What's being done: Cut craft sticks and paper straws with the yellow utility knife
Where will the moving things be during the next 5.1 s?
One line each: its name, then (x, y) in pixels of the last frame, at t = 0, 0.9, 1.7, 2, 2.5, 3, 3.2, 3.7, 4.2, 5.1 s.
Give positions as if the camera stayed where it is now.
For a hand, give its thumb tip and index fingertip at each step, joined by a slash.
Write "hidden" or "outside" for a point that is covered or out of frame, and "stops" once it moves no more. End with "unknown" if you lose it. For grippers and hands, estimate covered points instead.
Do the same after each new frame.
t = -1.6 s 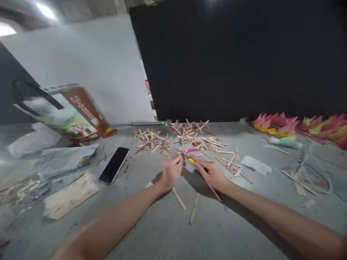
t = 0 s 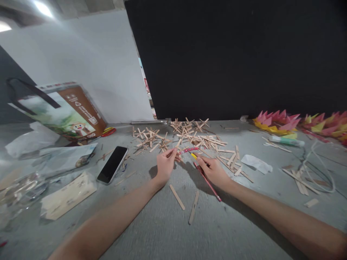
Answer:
wooden craft stick: (177, 147) (181, 152) (180, 151) (180, 151) (181, 151) (181, 151) (181, 151) (181, 148) (182, 155) (180, 156)
left hand: (178, 149)/(180, 153) (183, 153)/(185, 154) (183, 154)/(185, 159) (183, 154)/(185, 159) (183, 154)/(185, 158) (184, 155)/(185, 161) (183, 156)/(184, 164) (180, 150)/(182, 153) (189, 161)/(190, 162) (177, 147)/(176, 152)
right hand: (198, 158)/(192, 161) (196, 162)/(190, 157) (196, 163)/(190, 158) (196, 162)/(191, 157) (196, 162)/(190, 156) (195, 164)/(190, 156) (195, 164)/(190, 156) (198, 162)/(194, 152) (197, 161)/(193, 154) (193, 162)/(190, 160)

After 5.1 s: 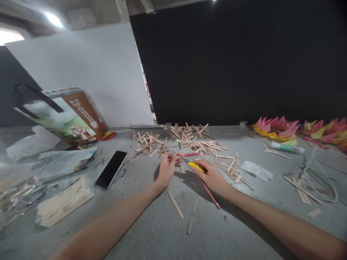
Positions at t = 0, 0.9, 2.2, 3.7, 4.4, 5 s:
left hand: (177, 153)/(176, 157) (181, 155)/(184, 159) (183, 158)/(182, 153) (186, 164)/(185, 151) stops
right hand: (192, 169)/(190, 166) (195, 170)/(190, 165) (196, 171)/(190, 166) (198, 168)/(189, 162) (201, 166)/(192, 158) (200, 167)/(192, 162)

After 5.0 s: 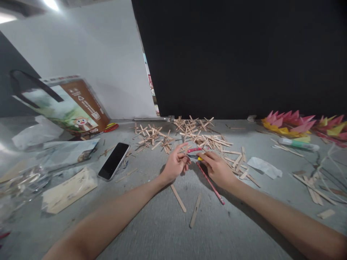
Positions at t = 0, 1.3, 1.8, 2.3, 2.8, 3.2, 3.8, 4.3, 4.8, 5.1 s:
yellow utility knife: (200, 158) (200, 159) (200, 160) (201, 159) (200, 161) (201, 158) (205, 169) (208, 169) (210, 171) (210, 173)
wooden craft stick: (188, 156) (188, 158) (190, 160) (190, 159) (190, 159) (191, 157) (192, 160) (193, 162) stops
left hand: (191, 156)/(187, 143) (193, 161)/(192, 147) (193, 164)/(195, 150) (194, 161)/(195, 149) (194, 163)/(196, 150) (196, 160)/(192, 149) (193, 158)/(189, 160) (193, 156)/(191, 161) (196, 160)/(194, 165) (196, 161)/(195, 167)
right hand: (204, 161)/(195, 156) (208, 163)/(194, 157) (209, 162)/(195, 158) (209, 162)/(195, 157) (209, 163)/(194, 158) (208, 161)/(196, 157) (204, 167)/(197, 166) (205, 167)/(199, 165) (203, 167)/(197, 165) (203, 169)/(198, 167)

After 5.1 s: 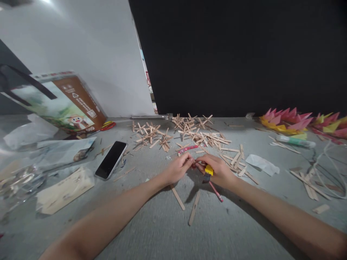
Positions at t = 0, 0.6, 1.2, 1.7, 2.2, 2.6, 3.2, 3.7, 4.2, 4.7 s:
yellow utility knife: (209, 170) (209, 171) (208, 169) (209, 168) (202, 166) (198, 160) stops
wooden craft stick: (194, 162) (195, 162) (195, 159) (190, 153) (181, 154) (186, 155) (189, 156) stops
left hand: (195, 159)/(194, 165) (195, 160)/(192, 166) (195, 158)/(191, 160) (189, 151)/(185, 153) (183, 146)/(181, 149) (191, 160)/(186, 141) (193, 160)/(191, 143) (192, 160)/(191, 145) (189, 164)/(193, 147) (189, 164)/(194, 148)
right hand: (202, 167)/(196, 165) (201, 169)/(195, 167) (201, 165)/(195, 164) (202, 161)/(196, 157) (197, 173)/(196, 156) (199, 161)/(192, 157) (204, 159)/(194, 155) stops

